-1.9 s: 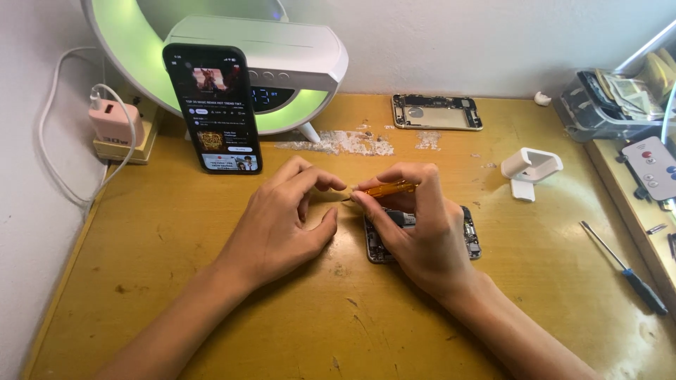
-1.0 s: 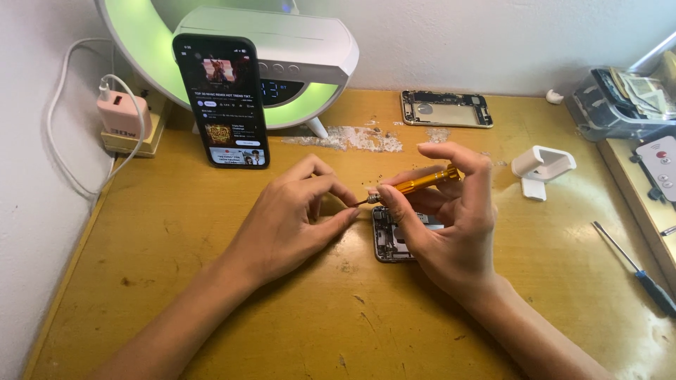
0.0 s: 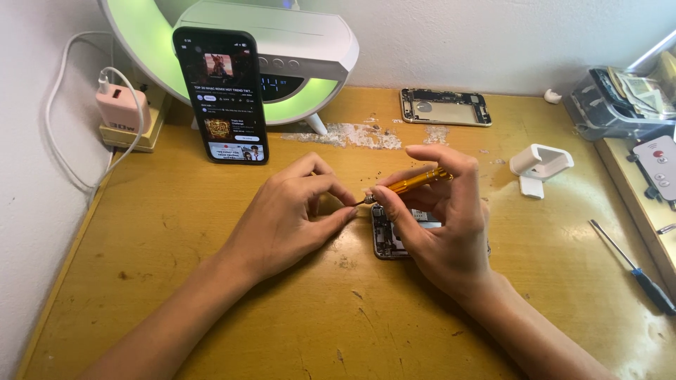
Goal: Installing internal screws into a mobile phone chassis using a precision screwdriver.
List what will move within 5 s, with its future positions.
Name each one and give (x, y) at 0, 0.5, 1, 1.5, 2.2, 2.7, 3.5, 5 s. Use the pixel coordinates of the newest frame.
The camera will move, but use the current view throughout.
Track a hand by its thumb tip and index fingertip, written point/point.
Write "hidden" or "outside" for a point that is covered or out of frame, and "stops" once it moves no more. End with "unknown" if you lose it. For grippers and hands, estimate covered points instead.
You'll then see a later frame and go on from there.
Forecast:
left hand: (353, 212)/(352, 209) (362, 221)/(352, 204) (372, 249)/(369, 232) (374, 250)/(371, 233) (381, 240)/(370, 208) (381, 239)/(374, 211) (382, 241)/(375, 210) (383, 241)/(367, 198)
right hand: (379, 195)/(412, 154) (384, 192)/(427, 150) (394, 185)/(424, 143) (390, 189)/(415, 148) (389, 190)/(416, 149) (390, 189)/(414, 149) (379, 188)/(392, 146) (379, 177)/(380, 141)

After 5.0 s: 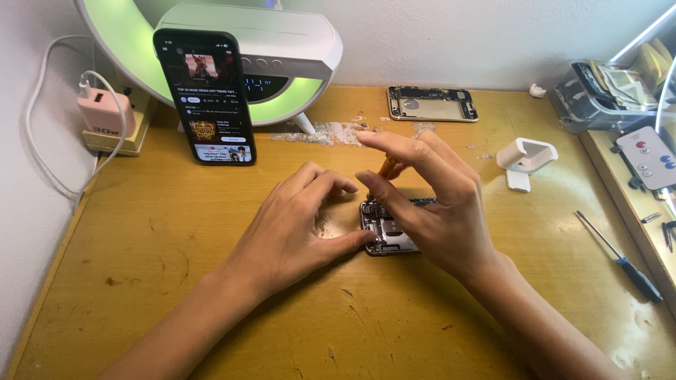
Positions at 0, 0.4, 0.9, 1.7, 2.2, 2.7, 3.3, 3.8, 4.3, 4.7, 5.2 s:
gold precision screwdriver: (384, 171) (386, 171) (390, 168) (411, 169) (409, 170) (409, 171) (408, 172) (419, 169) (414, 172) (410, 175) (397, 171)
open phone chassis with logic board: (415, 226) (416, 226) (407, 229) (403, 231) (403, 231) (403, 231) (403, 231) (377, 228) stops
left hand: (372, 238)/(355, 196) (370, 239)/(353, 193) (359, 243)/(343, 173) (352, 212)/(350, 191) (351, 207)/(351, 199) (349, 207)/(350, 200) (350, 208)/(349, 201) (333, 231)/(351, 188) (350, 223)/(349, 191) (349, 224)/(351, 195) (350, 222)/(351, 199)
right hand: (365, 174)/(364, 138) (366, 177)/(370, 130) (372, 181)/(388, 140) (383, 180)/(424, 123) (383, 183)/(419, 127) (380, 184)/(415, 131) (379, 185)/(414, 133) (393, 179)/(432, 121) (393, 181)/(415, 134) (390, 183)/(410, 138) (376, 177)/(377, 134)

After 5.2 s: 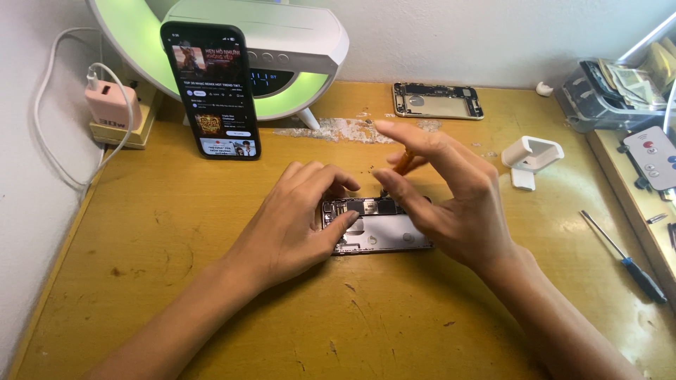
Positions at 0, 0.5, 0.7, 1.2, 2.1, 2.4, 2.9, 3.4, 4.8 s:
left hand: (353, 217)/(355, 194) (354, 216)/(357, 198) (353, 217)/(356, 198) (354, 217)/(356, 201) (354, 217)/(357, 200) (355, 218)/(356, 201) (354, 217)/(357, 200) (355, 217)/(358, 199) (348, 204)/(349, 200)
right hand: (380, 172)/(382, 129) (390, 163)/(383, 131) (405, 163)/(394, 116) (388, 160)/(379, 134) (378, 165)/(384, 127) (381, 166)/(377, 134) (385, 166)/(380, 134) (389, 170)/(406, 120) (384, 178)/(415, 123)

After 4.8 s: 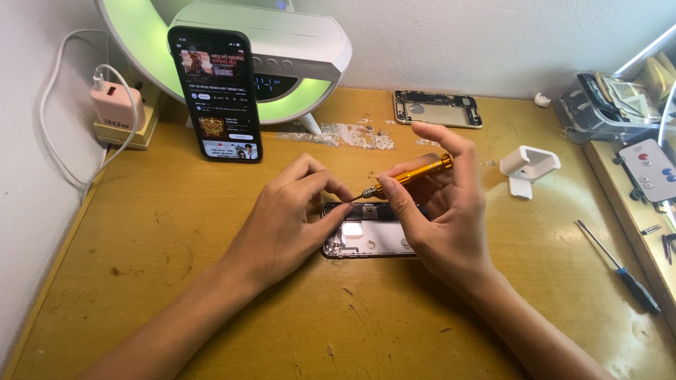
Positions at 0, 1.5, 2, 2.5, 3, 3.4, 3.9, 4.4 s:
gold precision screwdriver: (407, 177) (434, 172) (427, 170) (421, 174) (420, 174) (422, 177) (420, 178) (424, 170)
left hand: (347, 208)/(348, 205) (355, 220)/(353, 205) stops
right hand: (383, 183)/(415, 130) (413, 172)/(431, 131) (413, 171)/(421, 124) (416, 160)/(415, 127) (432, 159)/(414, 120) (423, 157)/(414, 138) (410, 160)/(407, 148) (400, 182)/(428, 117)

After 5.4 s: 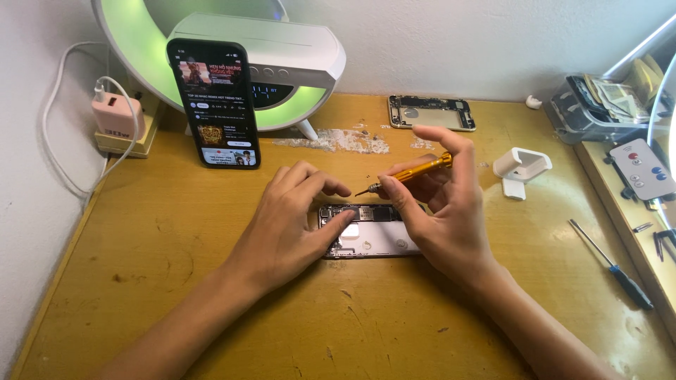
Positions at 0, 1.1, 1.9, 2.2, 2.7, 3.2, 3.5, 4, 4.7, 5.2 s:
gold precision screwdriver: (407, 175) (402, 181) (401, 181) (402, 181) (402, 181) (410, 176) (455, 162) (434, 174) (428, 171) (418, 176)
right hand: (384, 183)/(416, 134) (379, 190)/(408, 140) (380, 190)/(409, 139) (379, 191)/(409, 140) (379, 192)/(409, 140) (386, 185)/(421, 132) (429, 163)/(468, 119) (415, 174)/(437, 131) (409, 178)/(424, 125) (413, 169)/(411, 130)

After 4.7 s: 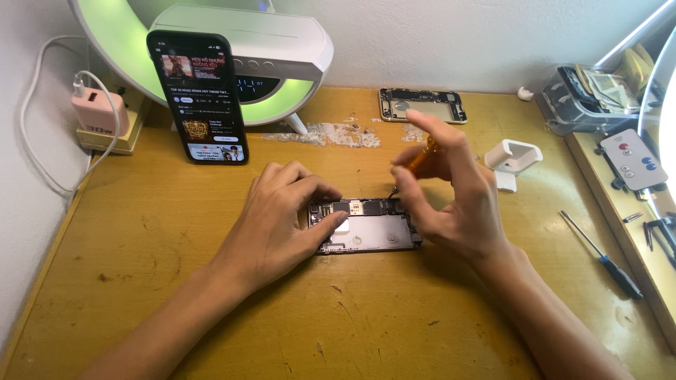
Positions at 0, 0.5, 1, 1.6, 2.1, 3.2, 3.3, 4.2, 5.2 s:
gold precision screwdriver: (416, 164) (406, 169) (408, 166) (408, 171) (404, 171) (402, 163) (400, 167) (392, 175) (426, 158)
right hand: (398, 172)/(412, 117) (401, 162)/(399, 123) (387, 176)/(391, 134) (382, 181)/(387, 138) (388, 183)/(384, 124) (377, 170)/(418, 159) (382, 169)/(417, 157) (374, 178)/(408, 165) (405, 165)/(431, 138)

